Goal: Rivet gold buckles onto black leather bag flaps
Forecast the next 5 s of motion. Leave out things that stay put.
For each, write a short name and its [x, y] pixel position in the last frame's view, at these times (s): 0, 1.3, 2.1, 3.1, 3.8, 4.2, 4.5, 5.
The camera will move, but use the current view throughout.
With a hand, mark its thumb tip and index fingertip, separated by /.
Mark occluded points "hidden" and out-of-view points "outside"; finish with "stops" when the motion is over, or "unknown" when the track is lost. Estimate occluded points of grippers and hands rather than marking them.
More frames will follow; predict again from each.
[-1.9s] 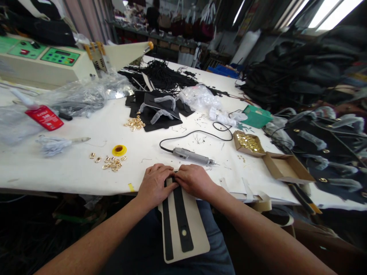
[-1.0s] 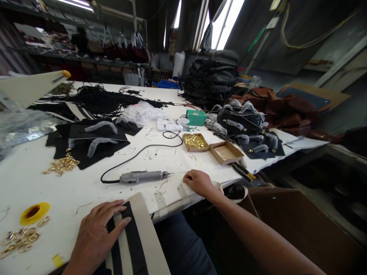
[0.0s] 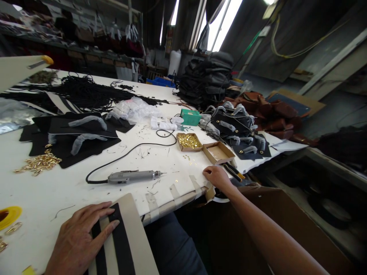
black leather flap with beige back and wrapped handle: [123, 241] [125, 250] [124, 255] [124, 256] [124, 256] [121, 257] [119, 263] [117, 262]
right hand: [205, 173]/[203, 174] [178, 179]/[177, 181] [177, 180]/[176, 183] [181, 195]/[179, 195] [179, 192]/[177, 195] [161, 196]/[162, 199] [112, 211]/[111, 216] [109, 212]/[108, 216]

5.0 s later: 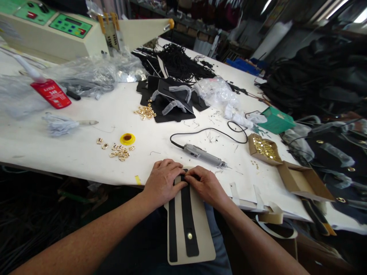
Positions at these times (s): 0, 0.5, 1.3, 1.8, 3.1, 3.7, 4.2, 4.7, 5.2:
grey electric screwdriver: [204, 156] [204, 156] [204, 156] [204, 156] [223, 151] [219, 153] [216, 154] [216, 154] [208, 159]
right hand: [187, 177]/[186, 179] [186, 176]/[185, 178] [187, 177]/[188, 178] [193, 172]/[191, 174] [197, 156]/[198, 163] [192, 159]/[195, 166] [188, 161]/[193, 168] [188, 158]/[195, 166] unknown

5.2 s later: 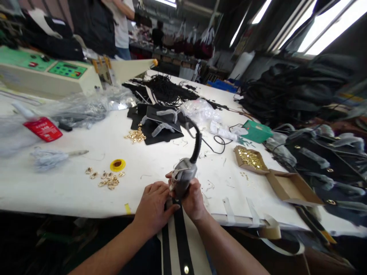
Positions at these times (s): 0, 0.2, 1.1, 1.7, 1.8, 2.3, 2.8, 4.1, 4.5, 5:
black leather flap with beige back and wrapped handle: [182, 243] [184, 238] [183, 245] [181, 245] [181, 245] [181, 244] [182, 247] [186, 246] [178, 271] outside
grey electric screwdriver: [192, 180] [189, 183] [198, 178] [199, 176] [198, 176] [197, 178] [197, 177] [202, 184] stops
left hand: [176, 204]/[174, 196] [176, 205]/[175, 197] [177, 205]/[176, 195] [176, 205]/[175, 196] [176, 206]/[175, 196] [176, 205]/[174, 195] [176, 206]/[175, 198] [177, 218]/[172, 208] [159, 260]/[153, 229] [134, 258]/[136, 231]

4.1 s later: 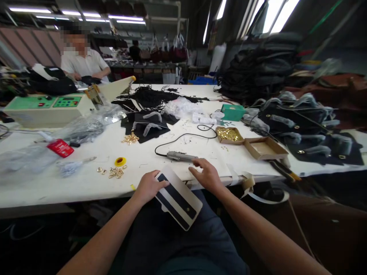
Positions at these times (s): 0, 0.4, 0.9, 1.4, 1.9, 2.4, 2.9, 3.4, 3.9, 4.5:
black leather flap with beige back and wrapped handle: [178, 199] [170, 207] [152, 221] [156, 192] [159, 210] [161, 218] [164, 218] [166, 213] [162, 200] [162, 200]
left hand: [168, 182]/[165, 178] [154, 197]/[151, 189] [138, 197]/[138, 190] [153, 203]/[155, 193] [153, 197]/[157, 190] [154, 196]/[159, 192] [155, 195]/[158, 188] [151, 184]/[154, 179] [156, 192]/[161, 188] [162, 198]/[165, 193]
right hand: [191, 168]/[190, 163] [190, 207]/[188, 203] [172, 263]/[166, 243] [159, 198]/[164, 195] [163, 196]/[164, 193] [163, 197]/[163, 195] [163, 190]/[163, 194] [176, 191]/[178, 199] [181, 201]/[183, 195] [172, 213]/[169, 211]

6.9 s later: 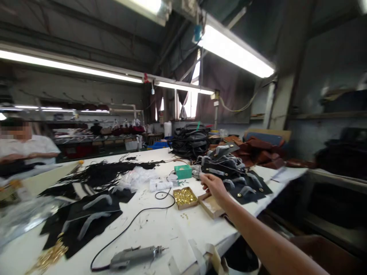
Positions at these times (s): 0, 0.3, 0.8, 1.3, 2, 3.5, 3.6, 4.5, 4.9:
black leather flap with beige back and wrapped handle: [96, 205] [96, 205] [92, 199] [78, 208] outside outside outside outside outside
right hand: [200, 174]/[202, 179] [136, 242]/[137, 249] [95, 195]/[97, 188] [77, 208]/[78, 205] outside outside outside outside outside

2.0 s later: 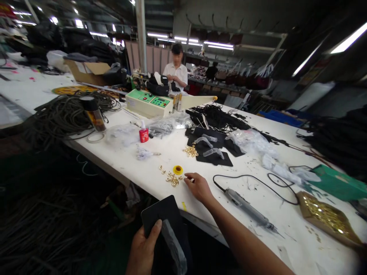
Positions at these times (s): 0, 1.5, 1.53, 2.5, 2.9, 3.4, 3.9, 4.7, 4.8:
black leather flap with beige back and wrapped handle: [169, 237] [192, 245] [193, 245] [202, 249] [205, 254] outside outside [234, 260] [235, 264]
gold buckle: [181, 178] [202, 239] [203, 240] [210, 248] [210, 247] hidden hidden hidden hidden
left hand: [161, 219]/[162, 216] [191, 245]/[185, 231] [192, 246]/[185, 232] [198, 260]/[198, 248] [201, 266]/[204, 248] [221, 271]/[229, 248] [238, 247]/[229, 238] [230, 230]/[225, 229] [231, 228]/[226, 227]
right hand: [186, 179]/[184, 177] [203, 241]/[200, 243] [205, 242]/[201, 244] [211, 252]/[209, 253] [207, 274]/[208, 249] [235, 249]/[229, 253] [251, 244]/[243, 248] [236, 230]/[236, 239] [236, 228]/[237, 236]

